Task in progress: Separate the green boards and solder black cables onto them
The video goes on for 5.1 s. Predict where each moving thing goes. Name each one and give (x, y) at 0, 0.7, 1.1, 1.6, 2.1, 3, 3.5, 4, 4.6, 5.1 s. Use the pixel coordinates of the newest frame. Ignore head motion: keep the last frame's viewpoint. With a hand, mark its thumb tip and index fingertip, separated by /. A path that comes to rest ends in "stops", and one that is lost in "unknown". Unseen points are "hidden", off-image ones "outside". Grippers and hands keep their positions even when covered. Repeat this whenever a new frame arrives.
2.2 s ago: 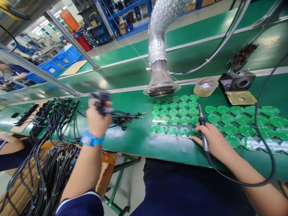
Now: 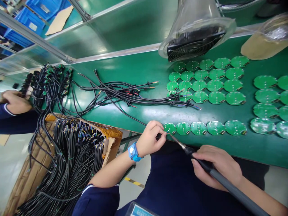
soldering iron: (212, 171) (210, 170) (206, 173) (213, 172) (199, 173) (219, 145) (218, 147) (241, 150) (259, 155) (249, 170)
long black cable: (121, 110) (120, 110) (120, 110) (120, 110) (120, 110) (120, 111) (120, 112) (120, 110) (128, 109) (128, 109)
long black cable: hidden hidden hidden hidden hidden hidden hidden hidden (139, 100) (139, 107)
left hand: (165, 135)/(165, 136) (165, 135)/(165, 135) (165, 135)/(165, 136) (165, 135)/(165, 136) (165, 135)/(165, 136) (166, 134)/(166, 133) (166, 131)/(167, 133) (167, 130)/(164, 132) (185, 106)/(183, 104) (182, 134)/(182, 135)
right hand: (194, 159)/(192, 155) (192, 157)/(191, 154) (191, 159)/(190, 157) (195, 158)/(193, 158) (185, 159)/(185, 158) (197, 140)/(198, 136) (197, 142)/(198, 138) (221, 146)/(227, 141) (237, 147)/(246, 145) (222, 158)/(228, 159)

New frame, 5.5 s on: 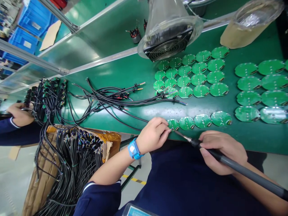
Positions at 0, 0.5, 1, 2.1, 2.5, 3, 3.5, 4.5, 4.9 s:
soldering iron: (223, 159) (222, 160) (216, 165) (212, 160) (212, 160) (251, 152) (258, 160) (234, 169) (239, 170)
long black cable: hidden hidden hidden hidden hidden (135, 103) (137, 104) (139, 113) (139, 113)
left hand: (169, 132)/(170, 132) (170, 132)/(169, 131) (170, 131)/(169, 132) (170, 128)/(170, 128) (170, 127)/(170, 129) (174, 114)/(173, 109) (183, 113)/(187, 109) (185, 129)/(183, 129) (185, 128)/(183, 129)
right hand: (202, 149)/(202, 149) (201, 150)/(201, 149) (195, 152)/(193, 152) (193, 146)/(193, 145) (194, 146)/(194, 147) (230, 143)/(237, 140) (233, 146)/(240, 147) (215, 154)/(223, 166) (217, 155)/(222, 165)

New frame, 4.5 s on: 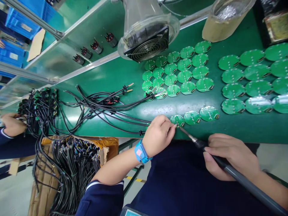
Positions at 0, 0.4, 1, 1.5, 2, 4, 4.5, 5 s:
soldering iron: (223, 164) (227, 165) (216, 167) (225, 164) (225, 157) (261, 156) (258, 159) (262, 161)
left hand: (175, 128)/(174, 128) (175, 128)/(174, 128) (175, 127)/(173, 129) (174, 125)/(172, 130) (175, 126)/(173, 128) (191, 127)/(188, 125) stops
right hand: (205, 150)/(213, 162) (207, 152)/(212, 161) (198, 151)/(199, 153) (204, 149)/(205, 155) (202, 144)/(203, 142) (236, 147)/(247, 147) (231, 148)/(239, 148) (235, 150)/(242, 150)

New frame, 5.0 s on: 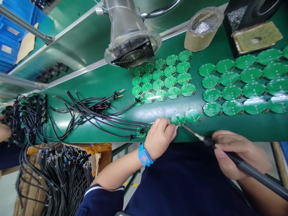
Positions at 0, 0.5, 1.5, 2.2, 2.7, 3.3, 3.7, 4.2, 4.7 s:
soldering iron: (234, 159) (221, 162) (221, 159) hidden hidden (260, 155) (256, 155) (250, 157) (259, 155)
long black cable: (114, 114) (114, 114) (114, 114) (114, 115) (123, 115) (135, 117) stops
left hand: (177, 130)/(175, 128) (177, 127)/(172, 130) (176, 124)/(176, 125) (161, 108)/(154, 103) (165, 114)/(170, 107) (193, 124)/(191, 125) (193, 123)/(191, 123) (193, 123)/(190, 124) (192, 121)/(189, 123)
right hand: (215, 150)/(218, 150) (202, 147)/(209, 157) (200, 144)/(208, 154) unknown

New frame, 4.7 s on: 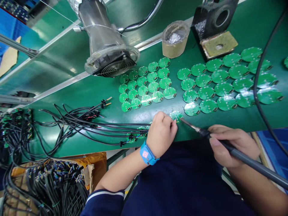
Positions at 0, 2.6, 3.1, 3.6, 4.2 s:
soldering iron: (229, 148) (183, 127) (182, 131) (181, 135) (186, 138)
bunch of short black cables with red wires: (90, 114) (83, 116) (80, 113) (76, 110) (137, 114)
left hand: (175, 122)/(173, 125) (84, 120)/(82, 111) unknown
right hand: (209, 138)/(213, 137) (174, 133)/(174, 129) unknown

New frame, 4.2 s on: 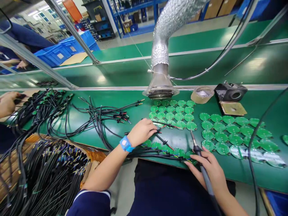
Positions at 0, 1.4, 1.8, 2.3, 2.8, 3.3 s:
soldering iron: (202, 168) (184, 160) (183, 151) (180, 149) stops
left hand: (157, 130)/(157, 130) (149, 144)/(150, 146) (149, 142)/(150, 145) (150, 142)/(150, 144) (150, 142)/(150, 145) (150, 142)/(149, 146)
right hand: (190, 164)/(192, 157) (174, 156)/(175, 150) (171, 147)/(172, 146) (170, 147)/(170, 145) (170, 147)/(170, 144) (173, 145)/(174, 143)

